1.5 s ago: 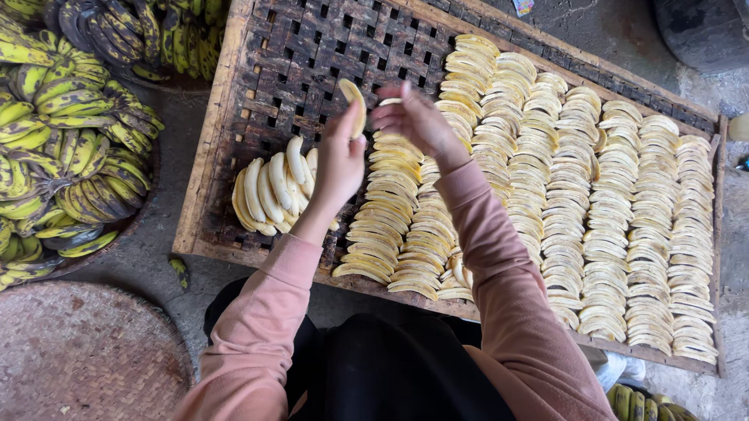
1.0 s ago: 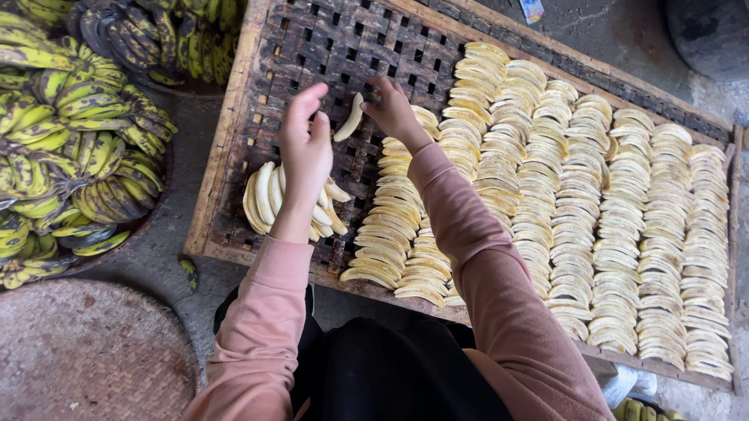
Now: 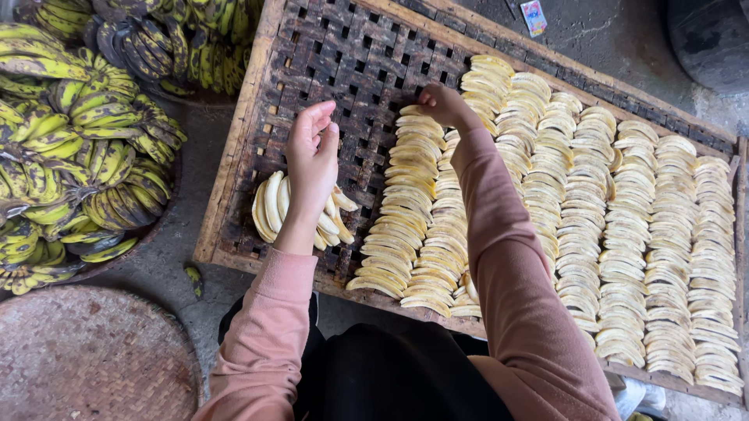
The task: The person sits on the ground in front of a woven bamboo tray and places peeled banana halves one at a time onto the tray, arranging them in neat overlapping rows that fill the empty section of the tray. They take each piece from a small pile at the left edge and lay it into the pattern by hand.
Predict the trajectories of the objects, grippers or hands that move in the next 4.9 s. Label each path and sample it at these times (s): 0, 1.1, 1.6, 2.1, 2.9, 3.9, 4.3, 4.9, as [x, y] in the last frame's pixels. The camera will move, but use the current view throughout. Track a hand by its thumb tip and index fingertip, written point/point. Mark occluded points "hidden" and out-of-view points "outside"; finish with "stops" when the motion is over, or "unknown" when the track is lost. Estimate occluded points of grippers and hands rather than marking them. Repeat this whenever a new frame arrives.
peeled banana half: hidden [350, 162] [413, 144] [386, 119] [407, 102] hidden hidden hidden
small handful of banana halves: hidden hidden [367, 148] [343, 151] [349, 131] [342, 142] [366, 129] [360, 139]
peeled banana half: hidden hidden hidden hidden [362, 128] [380, 120] [431, 91] [438, 89]
left hand: [335, 123]/[332, 104] [331, 180]/[314, 148] [367, 168]/[352, 160] [358, 135]/[351, 135] [371, 143]/[358, 122] [354, 136]/[352, 136] [374, 134]/[368, 127] [373, 142]/[364, 140]
right hand: [410, 106]/[413, 99] [361, 171]/[348, 147] [420, 138]/[408, 124] [388, 118]/[386, 113] [389, 110]/[391, 101] [389, 94]/[385, 91] [437, 83]/[435, 75] [380, 124]/[367, 111]

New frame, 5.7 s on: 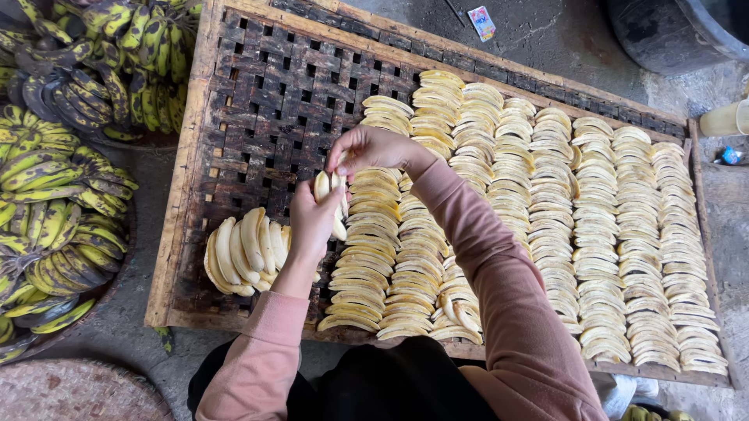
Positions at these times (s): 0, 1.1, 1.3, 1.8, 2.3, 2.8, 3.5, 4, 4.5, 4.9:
small handful of banana halves: [331, 199] [311, 190] [314, 196] [326, 173] [367, 72] [390, 74] [390, 74] [390, 74] hidden hidden
peeled banana half: [322, 186] [330, 161] [363, 78] [389, 82] [389, 82] hidden hidden hidden hidden hidden
yellowish banana half: hidden hidden hidden hidden hidden [301, 252] [312, 207] [318, 190] [368, 62] [384, 58]
left hand: [338, 186]/[334, 181] [314, 178]/[310, 175] [322, 184]/[318, 179] [322, 184]/[308, 171] [287, 173]/[271, 168] [179, 184]/[151, 181] [259, 196]/[246, 189] [314, 183]/[320, 185] [311, 191]/[309, 184] [302, 187]/[298, 171]
right hand: [336, 173]/[325, 171] [337, 158]/[322, 141] [368, 78]/[360, 71] [344, 95]/[339, 83] [375, 56]/[371, 50] [328, 170]/[317, 143] [317, 217]/[314, 200] [322, 203]/[314, 168] [373, 51]/[368, 45] [389, 39]/[392, 35]

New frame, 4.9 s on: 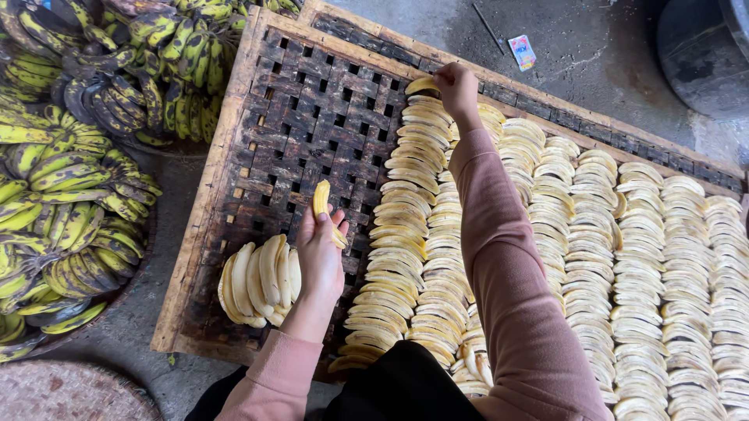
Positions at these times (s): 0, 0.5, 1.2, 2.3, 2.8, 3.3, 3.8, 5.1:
yellowish banana half: [325, 210] [337, 209] [409, 75] [427, 88] [424, 91] [427, 92] stops
left hand: [326, 214]/[323, 196] [334, 214]/[327, 195] [338, 212]/[321, 199] [339, 218]/[327, 204] [347, 219]/[336, 205] [349, 219]/[341, 206] [347, 218]/[339, 206] [202, 242]/[200, 223]
right hand: [430, 67]/[434, 63] [448, 62]/[449, 59] [423, 68]/[424, 61] [429, 97]/[432, 89] [430, 89]/[431, 75] [421, 109]/[419, 100] [432, 109]/[431, 102] [307, 288]/[311, 245]

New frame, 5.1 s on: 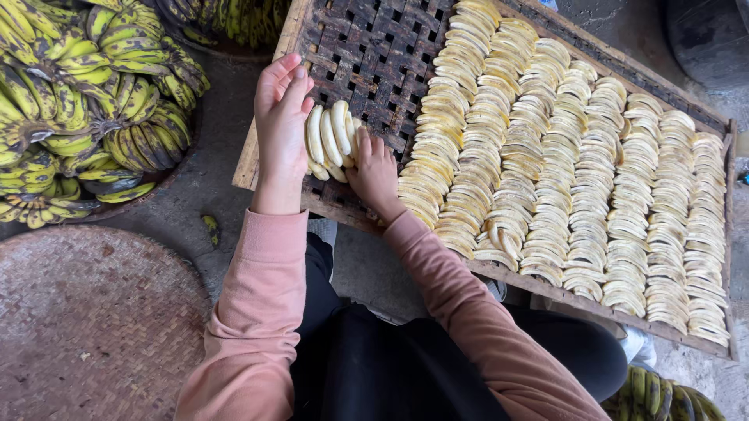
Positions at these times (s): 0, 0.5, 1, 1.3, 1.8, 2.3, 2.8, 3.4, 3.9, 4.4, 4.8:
large handful of banana halves: [355, 138] [390, 107] [360, 106] [355, 115] [317, 97] [325, 125] [316, 104] [305, 92] [300, 88] [302, 87] [309, 86]
peeled banana half: hidden hidden hidden hidden [373, 177] [353, 213] stops
peeled banana half: hidden hidden hidden hidden hidden hidden hidden [369, 112] [358, 119] [358, 119] [358, 94]
left hand: [302, 73]/[297, 59] [339, 94]/[339, 95] [380, 110]/[378, 101] [378, 118]/[378, 107] [339, 98]/[333, 84] [343, 137]/[338, 117] [329, 101]/[327, 90] [314, 81]/[314, 72] [312, 76]/[309, 64] [314, 75]/[311, 64] [322, 75]/[321, 67]
right hand: [353, 171]/[363, 126] [385, 104]/[389, 85] [383, 131]/[388, 95] [374, 129]/[384, 111] [369, 175]/[366, 169] [349, 186]/[355, 182] [328, 160]/[337, 139] [390, 117]/[387, 111] [366, 114]/[377, 101] [367, 153]/[378, 112] [368, 103]/[376, 88]

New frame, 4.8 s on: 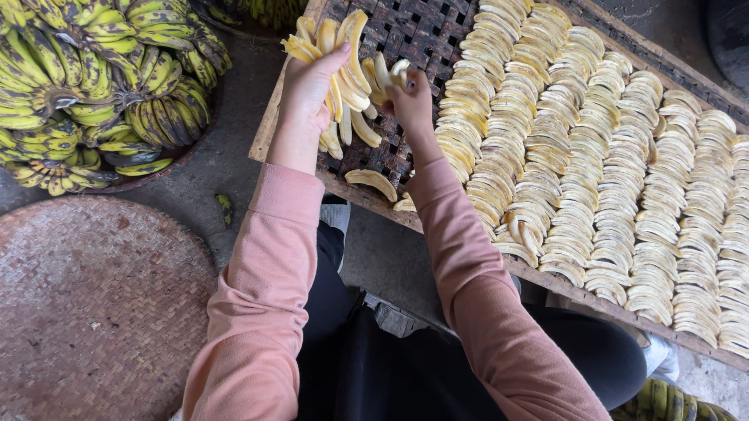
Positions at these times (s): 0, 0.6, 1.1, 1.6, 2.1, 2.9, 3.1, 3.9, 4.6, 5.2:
large handful of banana halves: [332, 58] [329, 69] [342, 74] [344, 71] [373, 98] [337, 73] [335, 70] [337, 72] [351, 72] [363, 71]
peeled banana half: hidden [368, 136] [373, 172] [369, 175] [377, 176] stops
peeled banana half: hidden hidden hidden hidden [392, 134] [373, 160] [373, 161] [383, 164] stops
yellowish banana half: hidden hidden hidden hidden hidden [356, 97] [356, 97] [356, 95] [380, 146] [373, 150]
left hand: [347, 46]/[345, 40] [354, 66]/[347, 62] [367, 64]/[362, 61] [370, 64]/[366, 63] [396, 104]/[399, 103] [349, 61]/[347, 57] [348, 56]/[346, 50] [346, 54]/[346, 49] [364, 59]/[364, 63] [379, 65]/[372, 64]
right hand: [390, 84]/[399, 71] [389, 137]/[391, 127] [380, 178]/[380, 158] [367, 179]/[352, 164] [395, 116]/[402, 92] [374, 158]/[376, 149] [373, 159]/[383, 150] [377, 59]/[368, 63] [402, 153]/[408, 145] [375, 154]/[368, 141]

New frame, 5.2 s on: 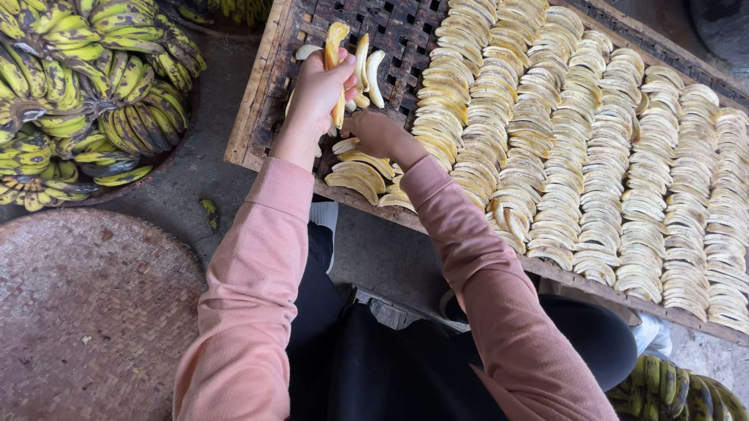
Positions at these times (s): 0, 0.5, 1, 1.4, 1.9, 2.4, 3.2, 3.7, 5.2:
large handful of banana halves: [336, 64] [343, 77] [347, 50] [365, 74] hidden hidden hidden hidden hidden
pale curved banana half: [373, 77] [373, 77] [373, 77] [373, 77] [373, 77] [373, 77] [373, 77] [373, 77] [382, 103]
peeled banana half: [360, 61] [360, 61] [360, 61] [360, 61] [360, 61] [360, 61] [322, 45] [336, 41] [340, 39]
peeled banana half: hidden hidden hidden hidden [375, 108] [366, 90] [390, 121] [376, 124] [379, 127]
left hand: [352, 57]/[345, 56] [349, 50]/[352, 63] [352, 57]/[358, 63] [358, 72]/[365, 80] [369, 85]/[342, 65] [358, 52]/[336, 27] [340, 33]/[337, 33] [357, 45]/[355, 32] [361, 42]/[360, 30]
right hand: [357, 148]/[349, 136] [371, 114]/[366, 109] [374, 122]/[372, 113] [371, 132]/[375, 128] [387, 109]/[384, 110] [366, 87]/[374, 57] [395, 117]/[397, 108] [383, 118]/[387, 111] [392, 119]/[389, 102]

